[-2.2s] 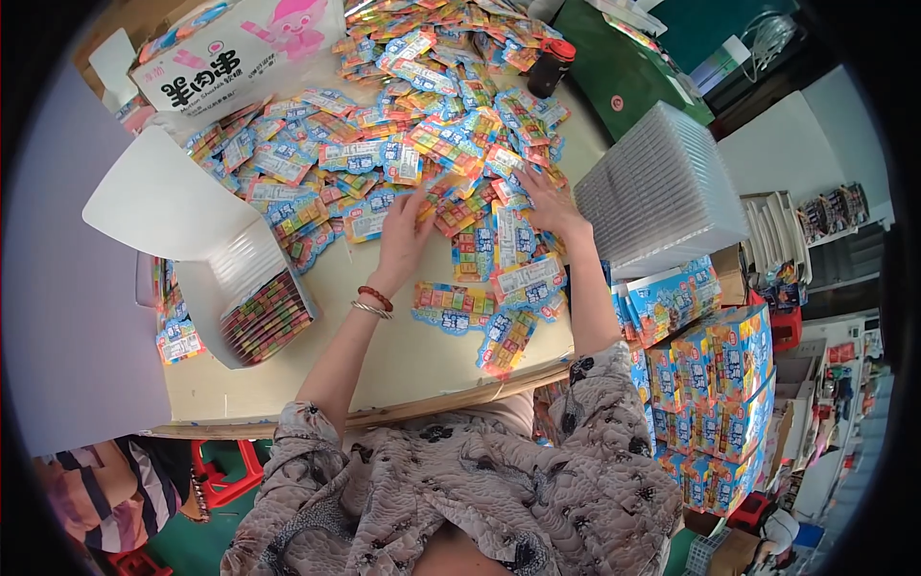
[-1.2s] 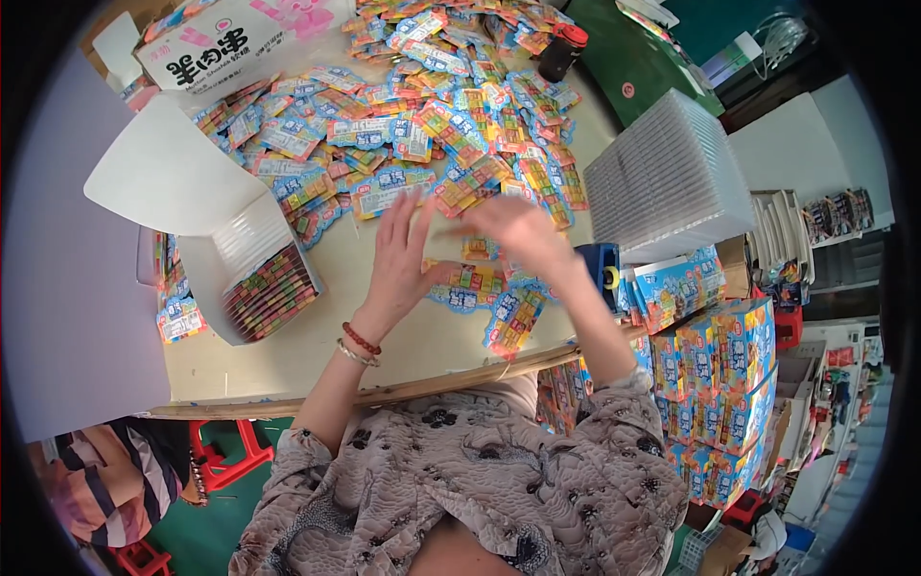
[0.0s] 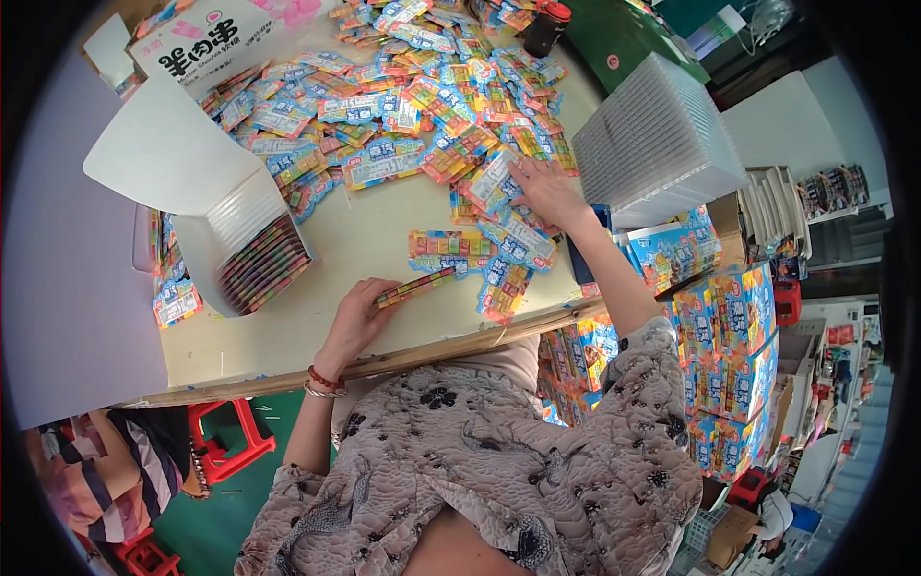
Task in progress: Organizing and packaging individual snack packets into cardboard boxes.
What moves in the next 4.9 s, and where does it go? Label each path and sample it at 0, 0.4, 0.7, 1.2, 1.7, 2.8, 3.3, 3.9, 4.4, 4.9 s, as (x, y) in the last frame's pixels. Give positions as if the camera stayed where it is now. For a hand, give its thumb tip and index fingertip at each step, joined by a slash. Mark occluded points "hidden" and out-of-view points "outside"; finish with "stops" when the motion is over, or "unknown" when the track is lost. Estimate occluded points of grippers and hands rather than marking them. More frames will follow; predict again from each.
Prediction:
stack of colorful snack packets: (416, 287) (421, 302) (412, 302) (411, 299) (415, 311) (405, 319) (413, 318) (422, 316) (429, 291) (421, 276)
colorful snack packet: (449, 251) (449, 251) (449, 251) (449, 251) (449, 251) (449, 251) (435, 246) (427, 240) (408, 232) hidden
colorful snack packet: (504, 288) (504, 288) (504, 288) (504, 288) (504, 288) (480, 277) hidden hidden hidden hidden
colorful snack packet: (518, 238) (518, 238) (518, 238) (518, 238) (474, 233) hidden hidden hidden hidden hidden
colorful snack packet: (492, 181) (476, 172) (409, 251) hidden hidden hidden hidden hidden hidden hidden
left hand: (394, 306)/(397, 286) (393, 317)/(400, 298) (391, 319)/(369, 268) (399, 319)/(372, 265) (399, 330)/(385, 295) (388, 341)/(377, 302) (394, 345)/(385, 299) (406, 345)/(393, 299) (414, 323)/(401, 272) (412, 307)/(392, 253)
right hand: (523, 206)/(507, 167) (510, 186)/(484, 162) (447, 242)/(432, 230) (463, 263)/(462, 240) (497, 242)/(494, 228) (503, 283)/(504, 245) (458, 248)/(465, 236) (447, 240)/(433, 209) (426, 253)/(431, 203) (455, 161)/(458, 135)

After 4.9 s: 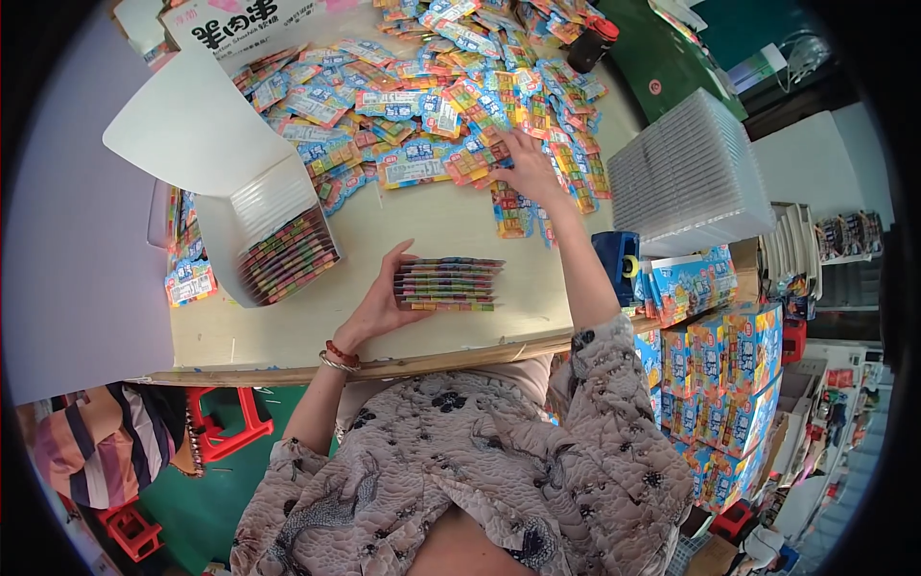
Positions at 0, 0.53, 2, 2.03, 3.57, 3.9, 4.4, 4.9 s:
stack of colorful snack packets: (446, 284) (448, 289) (441, 290) (441, 288) (431, 293) (435, 294) (427, 303) (231, 200)
left hand: (434, 314)/(419, 257) (427, 312)/(419, 256) (429, 331)/(407, 252) (428, 330)/(401, 249) (411, 333)/(379, 253) (412, 331)/(385, 252) (409, 355)/(398, 298) (238, 247)/(207, 199)
right hand: (489, 171)/(496, 144) (477, 260)/(479, 237) (497, 211)/(487, 205) (492, 227)/(481, 226) (475, 283)/(480, 249) (481, 282)/(482, 248) (473, 281)/(476, 238) (367, 240)/(362, 194)

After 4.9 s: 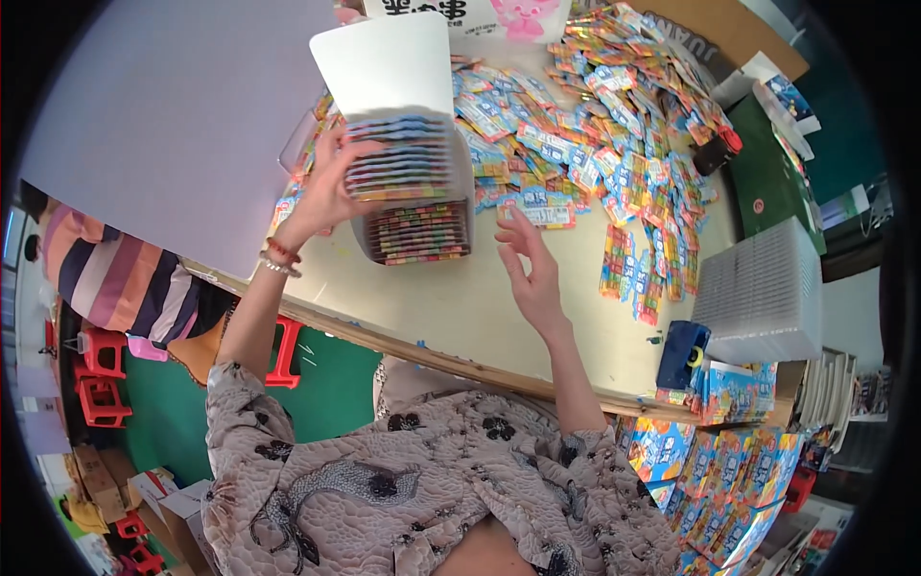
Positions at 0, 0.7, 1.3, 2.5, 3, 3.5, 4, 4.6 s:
blue printed snack box with white lid interior: (410, 187) (418, 184) (422, 191) (512, 278) (509, 275) (508, 273) (508, 277) (492, 281)
stack of colorful snack packets: (399, 158) (404, 164) (412, 165) (520, 255) (522, 253) (522, 249) (517, 260) (504, 251)
left hand: (382, 201)/(380, 145) (405, 201)/(399, 127) (413, 189)/(404, 148) (468, 274)/(481, 268) (463, 269)/(469, 269) (464, 264)/(478, 258) (504, 254)/(503, 219) (435, 278)/(438, 236)
right hand: (505, 248)/(516, 207) (422, 194)/(414, 123) (426, 194)/(422, 131) (538, 311)/(531, 303) (536, 307)/(531, 304) (534, 305)/(533, 302) (522, 234)/(522, 233) (496, 225)/(496, 221)

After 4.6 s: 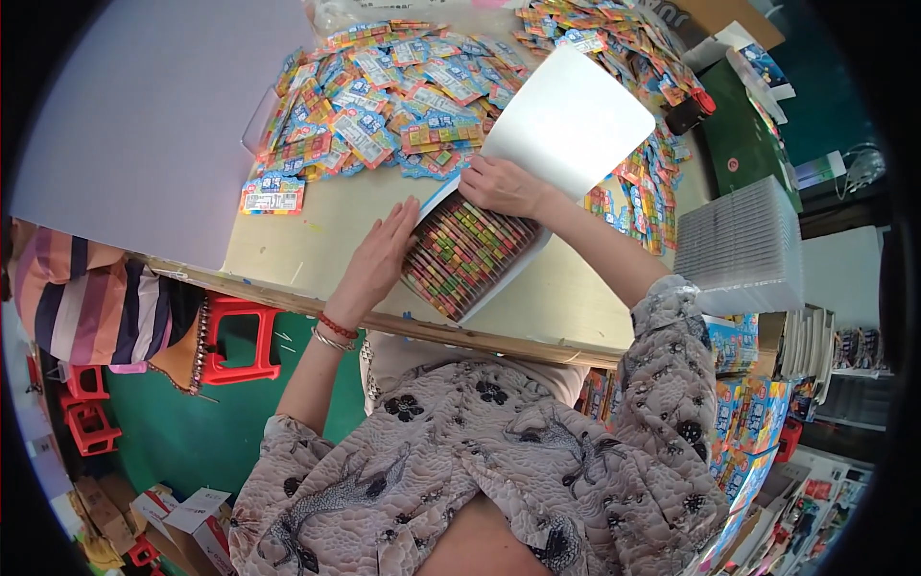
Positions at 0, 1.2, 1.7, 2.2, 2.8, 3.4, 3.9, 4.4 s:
blue printed snack box with white lid interior: (475, 245) (458, 233) (461, 231) (488, 234) (495, 239) (496, 242) stops
left hand: (417, 246)/(417, 202) (474, 315)/(481, 277) (462, 320)/(469, 288) (477, 253)/(477, 215) (430, 210)/(458, 187) (445, 302)/(453, 260) (435, 304)/(445, 288) (442, 321)/(469, 298)
right hand: (474, 187)/(474, 183) (511, 276)/(512, 268) (473, 283)/(538, 244) (532, 180)/(532, 187) (557, 228)/(538, 211) (529, 306)/(536, 270) (526, 319)/(529, 298) (512, 330)/(520, 307)

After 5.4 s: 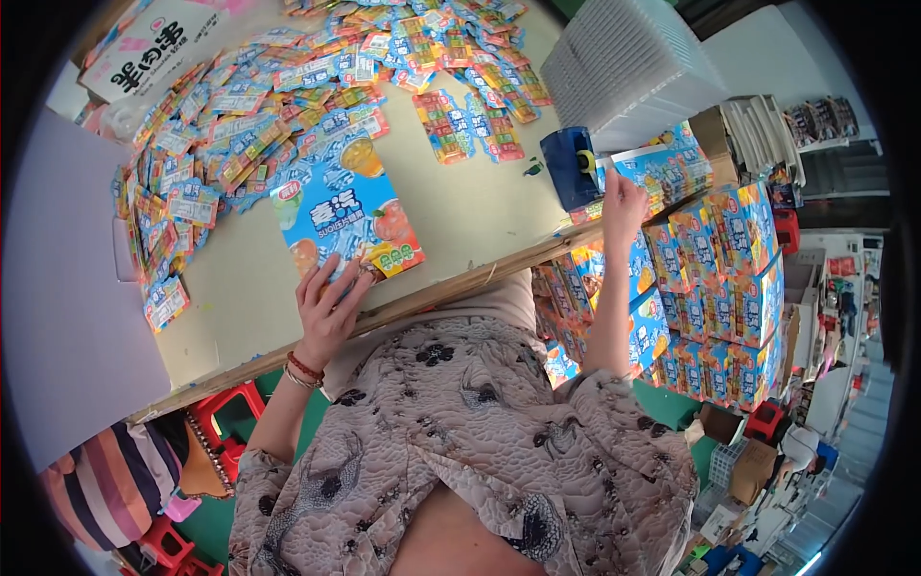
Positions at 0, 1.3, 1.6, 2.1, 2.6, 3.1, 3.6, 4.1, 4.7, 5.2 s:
blue printed snack box with white lid interior: (345, 219) (352, 211) (351, 216) (353, 216) (349, 218) (344, 226) (592, 309) (594, 426) (573, 383) (556, 375)
left hand: (353, 293)/(368, 276) (377, 279)/(378, 262) (379, 281)/(373, 259) (381, 292)/(380, 260) (382, 281)/(378, 261) (310, 274)/(285, 244) (490, 379)/(503, 301) (479, 343)/(497, 326) (487, 361)/(502, 345) (468, 370)/(481, 353)
right hand: (608, 174)/(610, 181) (571, 206)/(572, 207) (467, 236)/(459, 238) (398, 282)/(391, 292) (418, 288)/(406, 295) (379, 190)/(374, 182) (625, 357)/(637, 308) (602, 461)/(600, 444) (580, 396)/(585, 388) (561, 387)/(569, 392)

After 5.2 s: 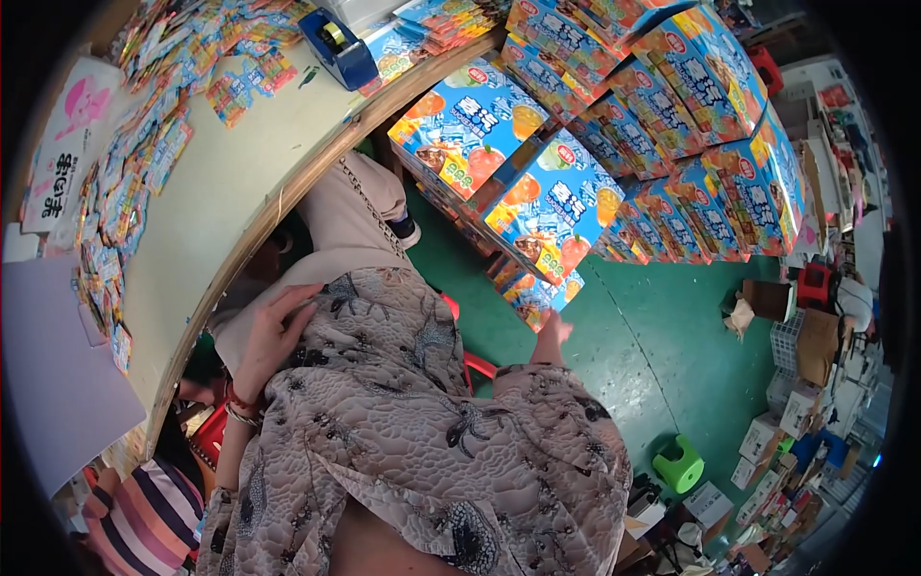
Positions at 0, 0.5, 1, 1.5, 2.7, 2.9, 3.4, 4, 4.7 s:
blue printed snack box with white lid interior: (540, 291) (536, 281) (519, 286) (519, 286) hidden hidden hidden hidden hidden
flat folded cardboard snack box: hidden hidden hidden hidden (529, 6) (531, 4) (526, 0) outside (134, 164)
left hand: (313, 311)/(321, 287) (317, 310)/(324, 287) (316, 301)/(322, 280) (298, 286)/(301, 260) (218, 290)/(208, 266) (220, 288)/(210, 264) (219, 292)/(209, 268) (223, 283)/(211, 258) (124, 161)/(138, 171)
right hand: (547, 302)/(564, 306) (540, 289)/(541, 286) (595, 228)/(571, 206) (506, 203)/(481, 192) (474, 7)/outside outside (488, 7)/outside outside (164, 189)/(175, 162)

